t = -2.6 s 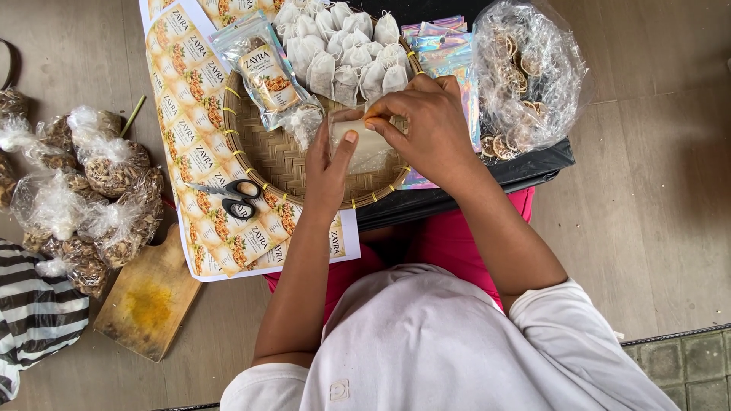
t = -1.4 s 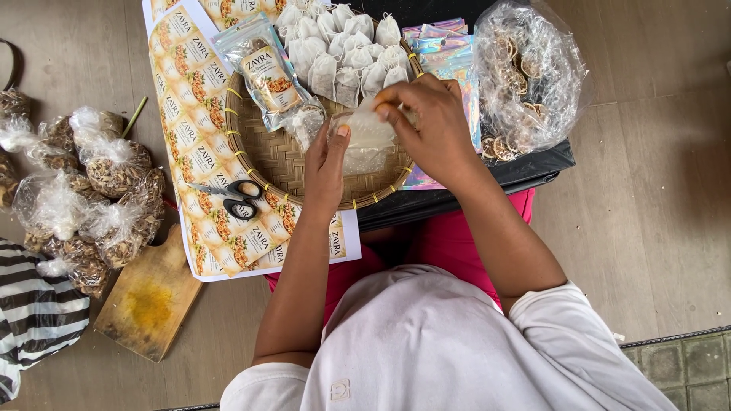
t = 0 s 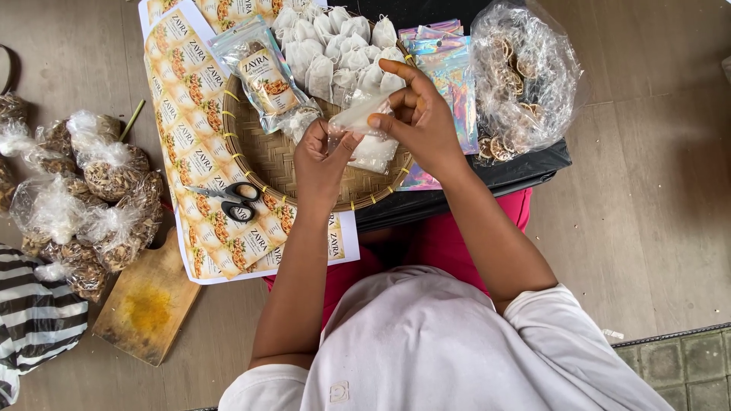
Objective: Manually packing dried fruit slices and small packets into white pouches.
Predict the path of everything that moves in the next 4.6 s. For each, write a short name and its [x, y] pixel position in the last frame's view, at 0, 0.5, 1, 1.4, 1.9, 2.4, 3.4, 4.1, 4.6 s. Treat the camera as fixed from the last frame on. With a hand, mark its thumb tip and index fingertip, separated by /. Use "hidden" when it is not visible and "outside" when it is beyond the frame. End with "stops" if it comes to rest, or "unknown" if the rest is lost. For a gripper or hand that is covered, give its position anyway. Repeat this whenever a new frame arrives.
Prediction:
clear dotted plastic sachet: [352, 130] [307, 137] hidden hidden hidden hidden [311, 156] [297, 141] [350, 153]
spare clear plastic sachets: [368, 112] [423, 91] [419, 63] [390, 66] [362, 128] [361, 127] [371, 145] [366, 152] hidden
left hand: [357, 132]/[346, 138] [299, 139]/[286, 115] [362, 121]/[375, 88] [363, 111]/[365, 113] [346, 124]/[351, 125] [349, 131]/[356, 130] [323, 162]/[287, 131] [291, 127]/[288, 123] [343, 144]/[341, 144]
right hand: [371, 117]/[384, 64] [436, 69]/[441, 40] [433, 70]/[425, 35] [393, 81]/[411, 31] [369, 119]/[358, 102] [373, 119]/[369, 113] [386, 122]/[395, 122] [373, 133]/[389, 116] [376, 143]/[387, 133]

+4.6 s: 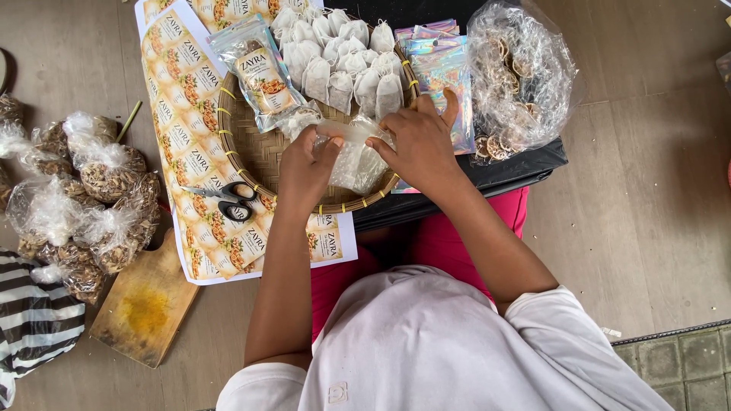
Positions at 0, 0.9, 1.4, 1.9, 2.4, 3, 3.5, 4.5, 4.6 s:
clear dotted plastic sachet: [346, 152] [342, 130] [348, 134] [343, 133] [340, 128] [343, 125] [341, 127] [340, 150] [336, 149]
left hand: [338, 143]/[337, 143] [353, 135]/[341, 121] [344, 148]/[339, 142] [329, 140]/[326, 140] [321, 132]/[321, 145] [326, 142]/[337, 145] [338, 141]/[333, 140] [348, 169]/[343, 140] [344, 166]/[340, 140]
right hand: [371, 142]/[383, 132] [351, 150]/[357, 136] [354, 142]/[359, 137] [356, 125]/[354, 132] [361, 132]/[354, 129] [359, 121]/[362, 124] [354, 140]/[354, 125] [353, 163]/[360, 158] [352, 158]/[354, 148]

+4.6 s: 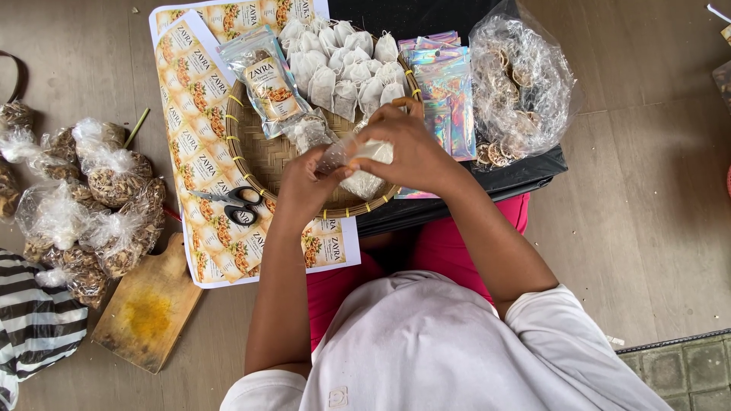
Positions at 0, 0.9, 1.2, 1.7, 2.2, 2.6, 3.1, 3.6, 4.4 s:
clear dotted plastic sachet: [342, 153] [335, 140] [343, 145] [343, 148] [345, 141] [348, 147] [347, 149] [345, 137] [354, 130]
white tea bag: [392, 94] [393, 102] [387, 97] [356, 141] [346, 142] [348, 149] [347, 155] [348, 151] [355, 142]
left hand: [349, 170]/[345, 145] [346, 149]/[334, 130] [354, 154]/[342, 135] [353, 156]/[345, 138] [361, 161]/[349, 138] [358, 162]/[355, 146] [345, 148]/[352, 147] [358, 160]/[352, 138] [344, 159]/[345, 125]
right hand: [357, 162]/[360, 152] [394, 103]/[407, 89] [391, 97]/[414, 74] [363, 142]/[370, 126] [361, 151]/[364, 127] [361, 137]/[364, 142] [356, 146]/[361, 150] [359, 136]/[361, 133] [363, 122]/[363, 118]

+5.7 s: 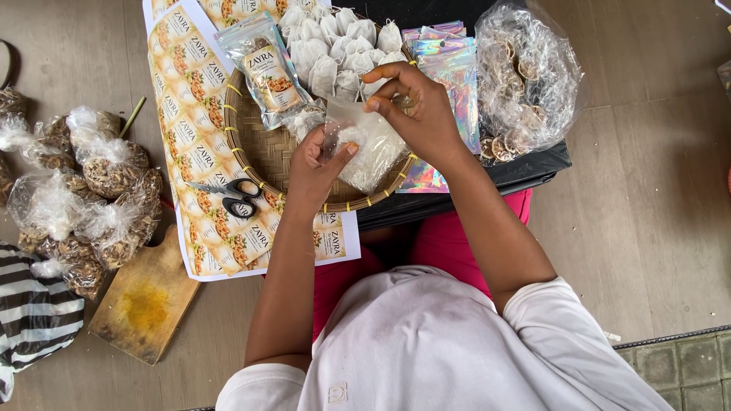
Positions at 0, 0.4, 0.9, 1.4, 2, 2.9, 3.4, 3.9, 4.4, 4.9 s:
clear dotted plastic sachet: [349, 129] [347, 134] [352, 144] [346, 144] [348, 136] [348, 140] [349, 134] [348, 140] [328, 116] [352, 116]
white tea bag: [351, 139] [349, 141] [354, 146] [346, 147] [348, 140] [351, 144] [352, 143] [351, 144] [330, 124] [353, 121]
left hand: [354, 146]/[351, 125] [352, 150]/[344, 126] [359, 151]/[354, 128] [359, 154]/[353, 131] [359, 148]/[344, 116] [360, 153]/[357, 133] [360, 153]/[352, 132] [360, 154]/[356, 135] [338, 141]/[325, 110] [345, 143]/[326, 103]
right hand: [366, 99]/[368, 83] [393, 81]/[372, 72] [368, 131]/[367, 121] [365, 153]/[365, 142] [368, 119]/[350, 72] [383, 141]/[332, 107] [397, 126]/[351, 128] [381, 116]/[353, 126] [334, 155]/[343, 108] [364, 113]/[361, 97]

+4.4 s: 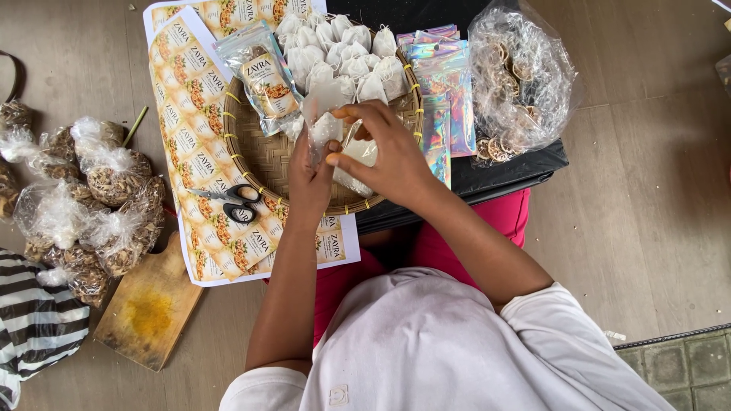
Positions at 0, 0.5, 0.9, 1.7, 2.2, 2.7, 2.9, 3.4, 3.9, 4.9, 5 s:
clear dotted plastic sachet: [323, 121] [347, 120] [349, 128] [334, 132] [338, 139] [334, 136] [335, 139] [335, 139] [335, 137] [343, 143] [343, 145]
white tea bag: [326, 129] [348, 125] [349, 133] [338, 140] [344, 155] [342, 147] [341, 150] [342, 150] [342, 147] [348, 152] [348, 153]
dried citrus slice: hidden hidden hidden hidden hidden hidden [499, 78] [514, 74] [527, 46] [345, 127] [345, 130]
left hand: [334, 145]/[321, 115] [340, 147]/[322, 108] [345, 146]/[339, 127] [343, 153]/[340, 125] [334, 144]/[349, 136] [327, 142]/[339, 137] [328, 145]/[338, 130] [326, 147]/[336, 134] [322, 146]/[335, 141] [344, 151]/[348, 136] [346, 152]/[350, 140]
right hand: [329, 159]/[337, 113] [358, 118]/[355, 101] [361, 118]/[360, 115] [345, 145]/[336, 121] [347, 141]/[354, 132] [539, 61]/[522, 55] [492, 107]/[501, 56] [511, 86]/[509, 48] [521, 53]/[533, 23] [351, 123]/[349, 112] [352, 117]/[342, 114]

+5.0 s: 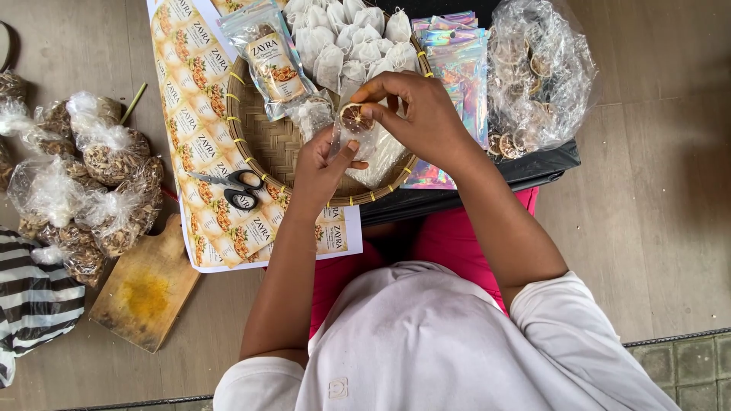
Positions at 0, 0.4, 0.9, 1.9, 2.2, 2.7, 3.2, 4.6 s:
clear dotted plastic sachet: [353, 134] [355, 130] [353, 131] [353, 119] [355, 115] [367, 125] [376, 134] [368, 127]
white tea bag: [358, 143] [359, 142] [357, 141] [355, 133] [357, 132] [368, 139] [377, 146] [371, 140]
dried citrus slice: [356, 118] [356, 119] [355, 118] [356, 128] [357, 127] [367, 138] [377, 146] [371, 140]
left hand: [356, 142]/[360, 128] [357, 141]/[362, 128] [359, 143]/[362, 133] [339, 118]/[355, 112] [337, 117]/[354, 108] [358, 125]/[369, 113] [365, 129]/[375, 117] [350, 125]/[359, 115]
right hand: [365, 105]/[355, 101] [362, 109]/[359, 99] [356, 109]/[354, 97] [356, 109]/[366, 107] [355, 113]/[365, 103] [368, 103]/[378, 91] [385, 97]/[374, 98] [372, 117]/[378, 89]

